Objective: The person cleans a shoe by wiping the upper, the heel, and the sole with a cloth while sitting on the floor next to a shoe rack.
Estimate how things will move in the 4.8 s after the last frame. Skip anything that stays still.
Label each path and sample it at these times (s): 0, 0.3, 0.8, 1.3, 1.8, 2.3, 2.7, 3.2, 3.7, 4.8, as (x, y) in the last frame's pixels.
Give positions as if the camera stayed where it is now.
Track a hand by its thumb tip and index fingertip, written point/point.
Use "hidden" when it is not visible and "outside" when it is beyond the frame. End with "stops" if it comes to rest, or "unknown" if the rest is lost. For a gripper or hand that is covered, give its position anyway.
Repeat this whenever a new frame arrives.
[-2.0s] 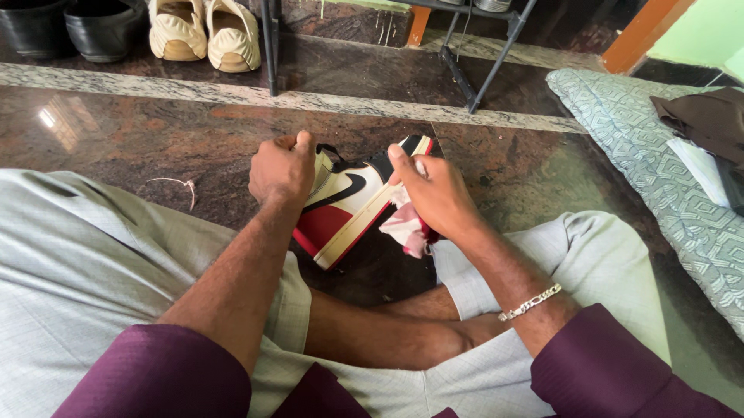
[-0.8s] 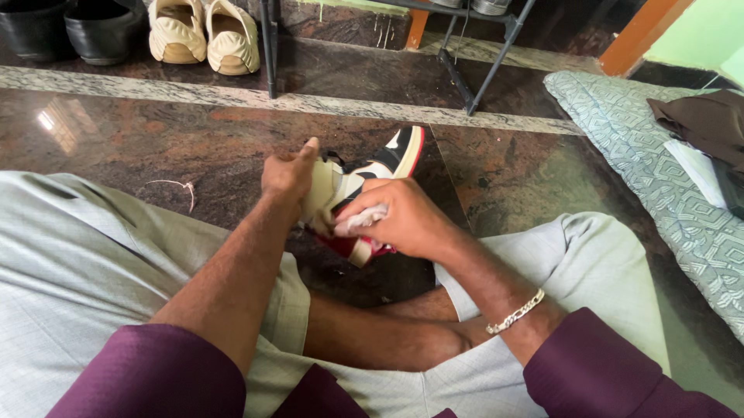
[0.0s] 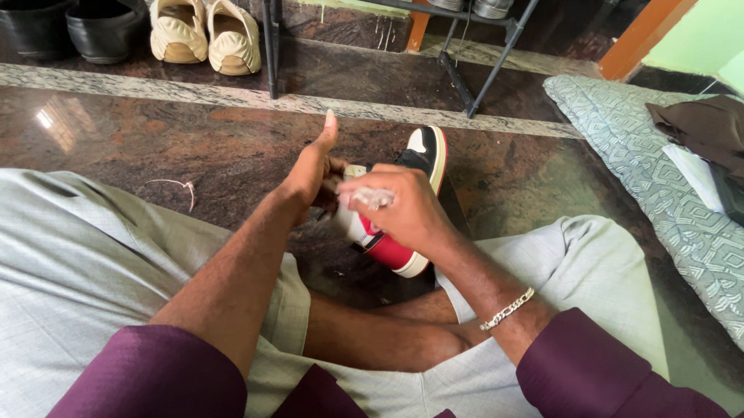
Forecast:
red, white and black sneaker: (389, 209) (383, 210) (387, 205) (383, 202) (380, 208) (382, 192) (380, 201) (386, 207) (378, 206) (369, 187)
red and white cloth: (367, 201) (375, 186) (367, 215) (381, 208) (397, 194) (349, 240) (377, 209) (404, 175) (394, 188) (360, 232)
left hand: (326, 120)/(346, 155) (328, 114)/(346, 172) (351, 142)/(350, 178) (357, 154)/(346, 174) (354, 153)/(341, 177) (354, 153)/(341, 173) (355, 150)/(340, 172) (374, 170)/(356, 174) (362, 167)/(339, 171) (353, 146)/(325, 153)
right hand: (350, 199)/(346, 183) (363, 185)/(360, 171) (354, 222)/(346, 208) (370, 222)/(369, 212) (389, 194)/(393, 192) (359, 240)/(353, 239) (367, 221)/(364, 213) (401, 168)/(403, 167) (396, 209)/(386, 178) (362, 242)/(349, 219)

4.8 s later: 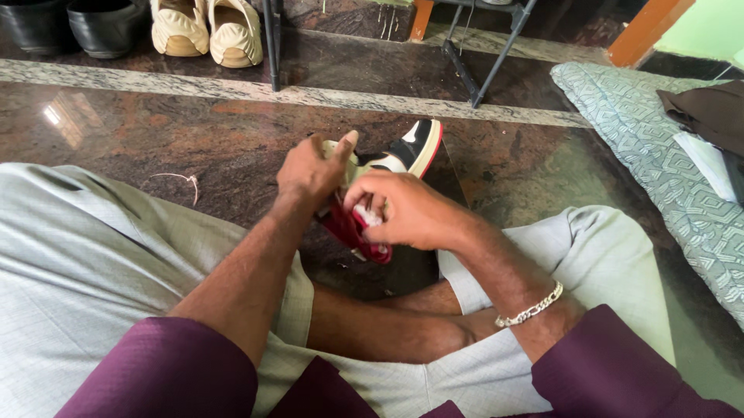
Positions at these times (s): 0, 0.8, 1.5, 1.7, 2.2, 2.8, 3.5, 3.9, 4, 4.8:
red, white and black sneaker: (372, 180) (357, 210) (362, 205) (361, 205) (359, 207) (363, 206) (360, 205) (362, 185) (360, 174) (345, 117)
red and white cloth: (363, 225) (384, 196) (438, 158) (434, 161) (398, 184) (435, 157) (431, 156) (402, 170) (400, 165) (326, 169)
left hand: (355, 139)/(328, 146) (336, 144)/(317, 155) (348, 145)/(323, 141) (350, 146)/(324, 144) (347, 146)/(323, 144) (349, 147)/(326, 150) (334, 152)/(309, 159) (320, 139)/(300, 153) (314, 131)/(291, 154) (291, 123)/(337, 126)
right hand: (366, 236)/(352, 212) (399, 187)/(392, 182) (431, 157)/(433, 143) (429, 158)/(432, 143) (388, 183)/(382, 170) (439, 157)/(435, 144) (423, 161)/(423, 146) (390, 174)/(388, 158) (387, 169)/(384, 152) (338, 182)/(325, 168)

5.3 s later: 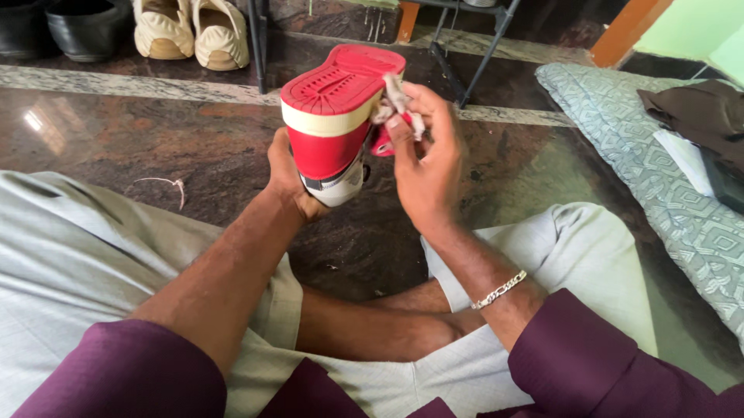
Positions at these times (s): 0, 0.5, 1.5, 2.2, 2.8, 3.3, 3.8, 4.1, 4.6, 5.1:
red, white and black sneaker: (335, 120) (331, 115) (360, 170) (371, 185) (366, 196) (367, 176) (359, 147) (355, 135) (344, 112) (353, 137)
red and white cloth: (393, 114) (311, 144) (386, 137) (435, 108) (420, 135) (463, 104) (398, 107) (353, 114) (403, 124) (408, 144)
left hand: (296, 121)/(342, 116) (293, 128)/(323, 120) (340, 138)/(340, 150) (348, 152)/(346, 156) (361, 153)/(336, 163) (347, 129)/(329, 143) (320, 119)/(318, 127) (305, 116)/(314, 121) (296, 113)/(322, 110) (319, 124)/(350, 133)
right hand: (394, 119)/(403, 91) (318, 159)/(320, 130) (397, 125)/(396, 110) (432, 103)/(435, 96) (414, 128)/(416, 119) (462, 112)/(460, 102) (395, 112)/(398, 92) (366, 124)/(364, 104) (404, 123)/(401, 108) (400, 149)/(389, 127)

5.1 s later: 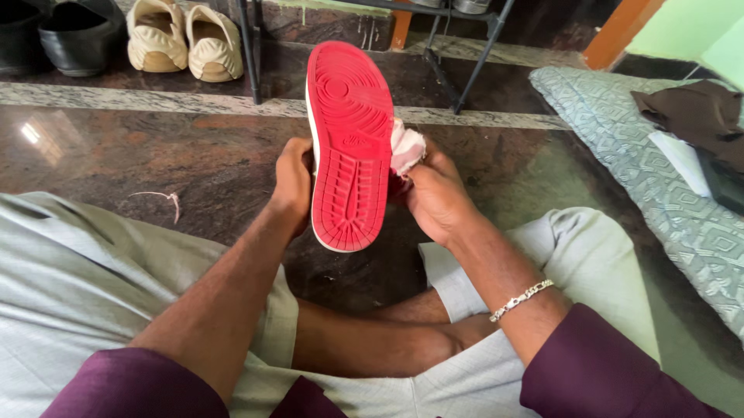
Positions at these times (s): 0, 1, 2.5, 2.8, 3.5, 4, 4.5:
red, white and black sneaker: (350, 145) (317, 157) (325, 151) (325, 151) (325, 150) (327, 150) (336, 151)
red and white cloth: (405, 152) (364, 202) (399, 171) (405, 177) (415, 152) (429, 189) (415, 201)
left hand: (315, 133)/(347, 141) (308, 123)/(324, 128) (325, 132)/(329, 129) (325, 131)/(330, 125) (326, 130)/(327, 126) (327, 132)/(331, 130) (343, 140)/(344, 136)
right hand: (397, 158)/(386, 135) (345, 214)/(341, 199) (386, 159)/(383, 158) (406, 133)/(397, 170) (413, 141)/(416, 129) (426, 142)/(424, 137) (391, 165)/(395, 164)

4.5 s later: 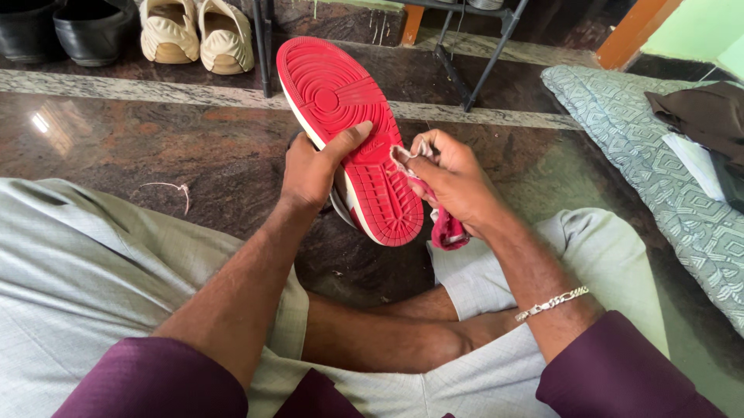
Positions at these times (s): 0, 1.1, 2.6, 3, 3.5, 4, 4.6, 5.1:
red and white cloth: (431, 195) (425, 186) (446, 181) (430, 193) (439, 190) (435, 208) stops
left hand: (360, 132)/(361, 128) (362, 132)/(357, 126) (359, 127)/(347, 123) (359, 128)/(354, 126) (360, 127)/(354, 123) (359, 128)/(354, 127) (356, 126)/(352, 124) (362, 129)/(354, 131)
right hand: (408, 159)/(412, 157) (403, 148)/(403, 161) (436, 143)/(430, 149) (414, 160)/(416, 160) (434, 143)/(428, 128) (416, 159)/(418, 160) (421, 159)/(408, 147) (410, 159)/(412, 157)

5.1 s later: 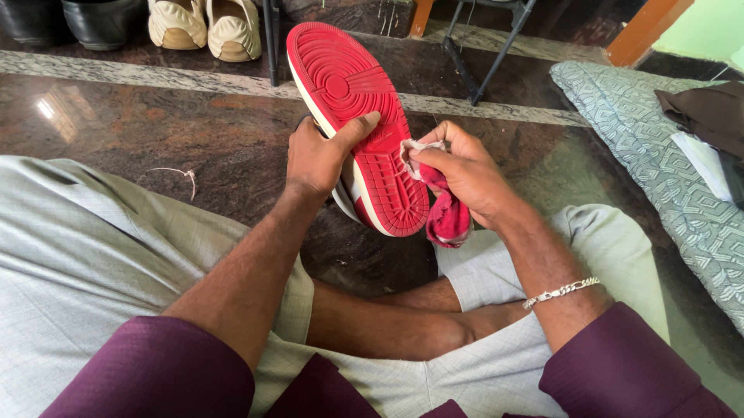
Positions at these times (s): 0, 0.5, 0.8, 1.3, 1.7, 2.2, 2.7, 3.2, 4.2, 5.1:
right hand: (418, 150)/(420, 149) (417, 148)/(418, 156) (415, 145)/(417, 159) (419, 142)/(424, 159) (423, 138)/(427, 156) (426, 143)/(433, 156) (432, 137)/(430, 139) (422, 164)/(423, 158) (419, 161)/(421, 163) (422, 171)/(433, 172)

